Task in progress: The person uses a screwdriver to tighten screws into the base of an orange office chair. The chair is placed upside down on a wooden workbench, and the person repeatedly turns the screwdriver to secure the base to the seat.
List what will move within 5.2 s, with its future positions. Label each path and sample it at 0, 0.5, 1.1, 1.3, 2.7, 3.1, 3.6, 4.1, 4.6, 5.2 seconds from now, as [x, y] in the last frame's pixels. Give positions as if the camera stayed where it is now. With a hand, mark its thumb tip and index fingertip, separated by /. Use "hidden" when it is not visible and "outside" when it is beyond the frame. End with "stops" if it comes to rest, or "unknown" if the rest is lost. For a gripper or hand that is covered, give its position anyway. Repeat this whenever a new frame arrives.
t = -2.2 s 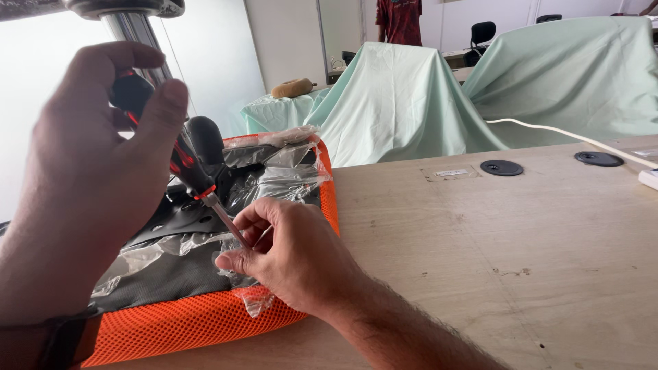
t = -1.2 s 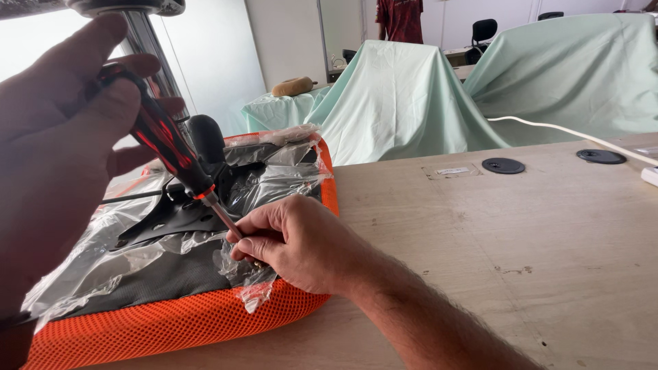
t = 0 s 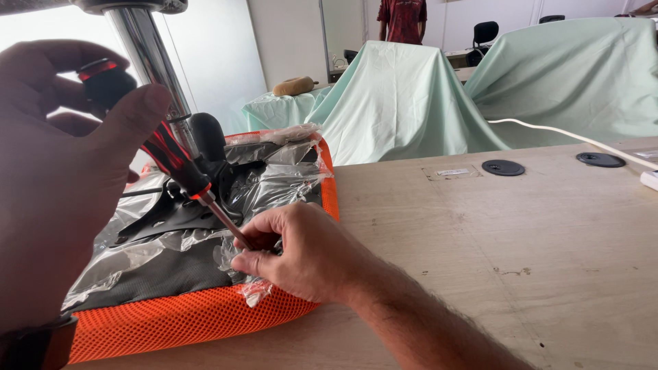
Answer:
red and black screwdriver: [173, 161] [194, 158] [188, 155] [182, 159] [168, 158] [169, 158] [182, 153] [169, 160] [161, 161] [167, 166]
left hand: [157, 97]/[107, 69] [167, 90]/[141, 60] [133, 115]/[84, 18] [163, 109]/[112, 57] [93, 68]/[95, 22] [98, 86]/[95, 42] [132, 102]/[110, 46] [134, 99]/[119, 76] [79, 73]/[106, 68] [133, 86]/[99, 61]
right hand: [233, 261]/[235, 250] [235, 257]/[245, 250] [241, 252]/[239, 245] [239, 256]/[238, 246] [234, 273]/[245, 238] [242, 259]/[228, 244] [238, 256]/[226, 242] [243, 264]/[246, 246] [243, 265]/[258, 250] [244, 270]/[270, 263]

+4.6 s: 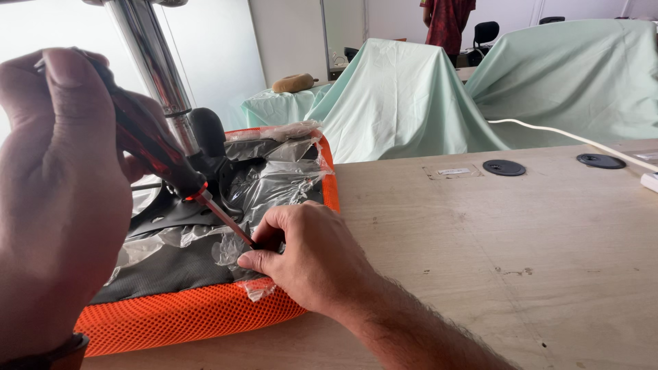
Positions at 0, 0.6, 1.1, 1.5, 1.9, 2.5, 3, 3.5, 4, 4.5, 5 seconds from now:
red and black screwdriver: [160, 157] [166, 162] [162, 162] [170, 153] [168, 151] [296, 355] [286, 353] [294, 353] [129, 141] [152, 123] [179, 141]
left hand: [77, 66]/[105, 61] [132, 80]/[98, 54] [131, 92]/[90, 50] [129, 85]/[81, 22] [109, 95]/[73, 34] [341, 232]/[375, 183] [285, 348]/[284, 330] [286, 358]/[295, 337] [173, 161]/[170, 151] [191, 146]/[194, 131] [204, 153]/[205, 141]
right hand: [243, 264]/[257, 249] [244, 268]/[269, 262] [238, 267]/[264, 257] [237, 265]/[253, 241] [249, 261]/[254, 257] [240, 254]/[244, 215] [246, 270]/[258, 253] [245, 260]/[254, 256] [240, 265]/[252, 260] [242, 261]/[252, 255] [242, 263]/[256, 253]

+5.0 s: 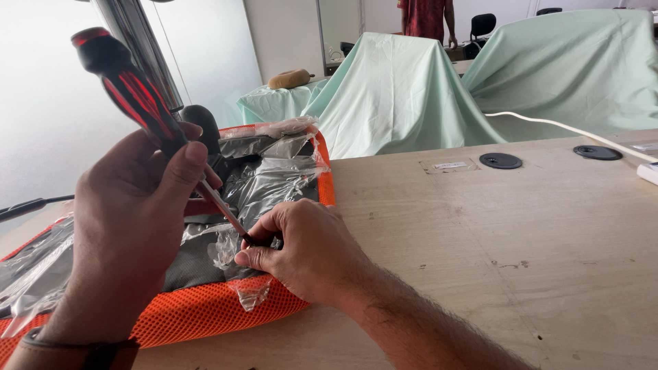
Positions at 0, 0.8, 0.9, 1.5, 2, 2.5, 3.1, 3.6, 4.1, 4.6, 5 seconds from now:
red and black screwdriver: [170, 139] [185, 138] [177, 139] [167, 145] [183, 138] [175, 145] [178, 143] [174, 161] [154, 168] [100, 182] [100, 185]
left hand: [195, 150]/[197, 139] [213, 151]/[202, 144] [227, 152]/[193, 142] [92, 37]/outside [158, 50]/[155, 33] [136, 52]/[127, 26] [139, 60]/[128, 15] [141, 70]/[146, 66] [115, 108]/[135, 114] [55, 147]/[106, 170] [59, 149]/[111, 169]
right hand: [236, 260]/[251, 251] [229, 257]/[248, 253] [223, 252]/[244, 247] [227, 245]/[243, 243] [223, 253]/[243, 250] [228, 255]/[246, 243] [233, 253]/[226, 240] [233, 262]/[260, 261] [239, 260]/[248, 257] [237, 267]/[245, 260] [260, 176]/[260, 188]

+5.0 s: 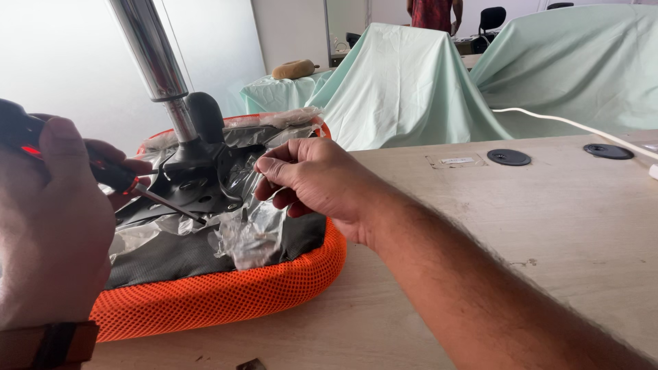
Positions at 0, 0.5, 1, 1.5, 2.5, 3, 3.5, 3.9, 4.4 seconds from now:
red and black screwdriver: [99, 168] [103, 166] [119, 104] [167, 127] [178, 121] [179, 120] [180, 122] [196, 117] [187, 118]
small metal screw: [256, 166] [245, 181] [235, 193] [227, 203] hidden hidden hidden hidden hidden
left hand: [57, 128]/[110, 151] [64, 120]/[91, 132] [86, 54]/[90, 60] [140, 77]/[139, 83] [172, 77]/[165, 81] [144, 46]/[133, 10] [174, 56]/[140, 42] [190, 55]/[182, 21] [178, 56]/[169, 46]
right hand: [263, 163]/[262, 176] [209, 168]/[215, 168] [237, 207]/[232, 202] [241, 207]/[232, 203] [231, 208]/[229, 199] [218, 207]/[233, 201] stops

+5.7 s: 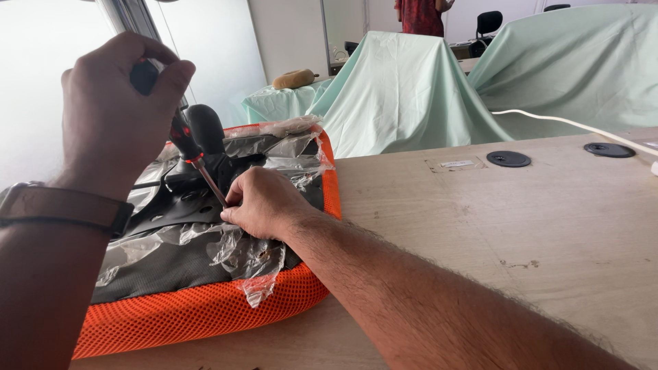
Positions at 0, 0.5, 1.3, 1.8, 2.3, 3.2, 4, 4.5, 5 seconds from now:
red and black screwdriver: [182, 137] [175, 137] [193, 130] [186, 132] [188, 129] stops
left hand: [179, 74]/[167, 61] [169, 76]/[149, 68] [187, 73]/[176, 43] [178, 70]/[170, 60] [184, 64]/[171, 46] [177, 64]/[163, 54] [161, 47]/[165, 23] [167, 48]/[182, 41] [176, 54]/[179, 27]
right hand: [224, 218]/[230, 210] [223, 217]/[229, 210] [223, 218]/[232, 207] [219, 223]/[240, 217] [223, 219]/[233, 208] [219, 219]/[233, 210] [223, 219]/[232, 207] [223, 224]/[243, 216] [220, 223]/[237, 212]

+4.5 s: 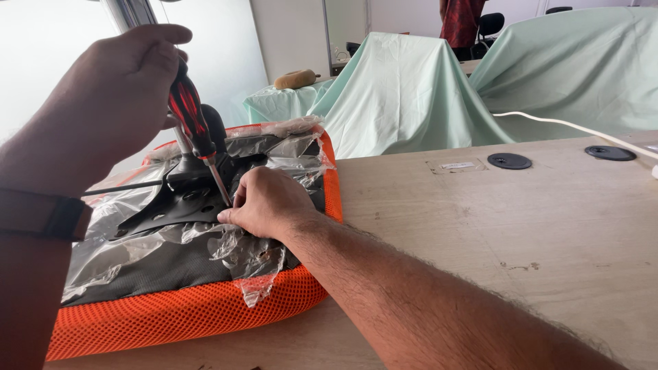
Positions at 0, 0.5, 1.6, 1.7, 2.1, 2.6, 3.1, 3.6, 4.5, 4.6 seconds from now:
red and black screwdriver: [196, 132] [195, 130] [180, 130] [182, 130] [192, 131] [190, 132] [182, 131] [188, 128] [185, 126] [194, 127]
left hand: [172, 48]/[186, 41] [181, 54]/[184, 27] [174, 63]/[153, 60] [178, 57]/[156, 52] [191, 66]/[174, 52] [191, 69]/[168, 53] [172, 62]/[158, 53] [178, 55]/[162, 46] [169, 55]/[158, 55] [163, 45]/[172, 55]
right hand: [224, 223]/[245, 216] [222, 222]/[239, 211] [227, 212]/[227, 213] [230, 219]/[230, 209] [221, 214]/[228, 210] [230, 221]/[227, 216] [231, 220]/[229, 212] [221, 220]/[233, 204] [225, 221]/[230, 209] [221, 221]/[240, 208]

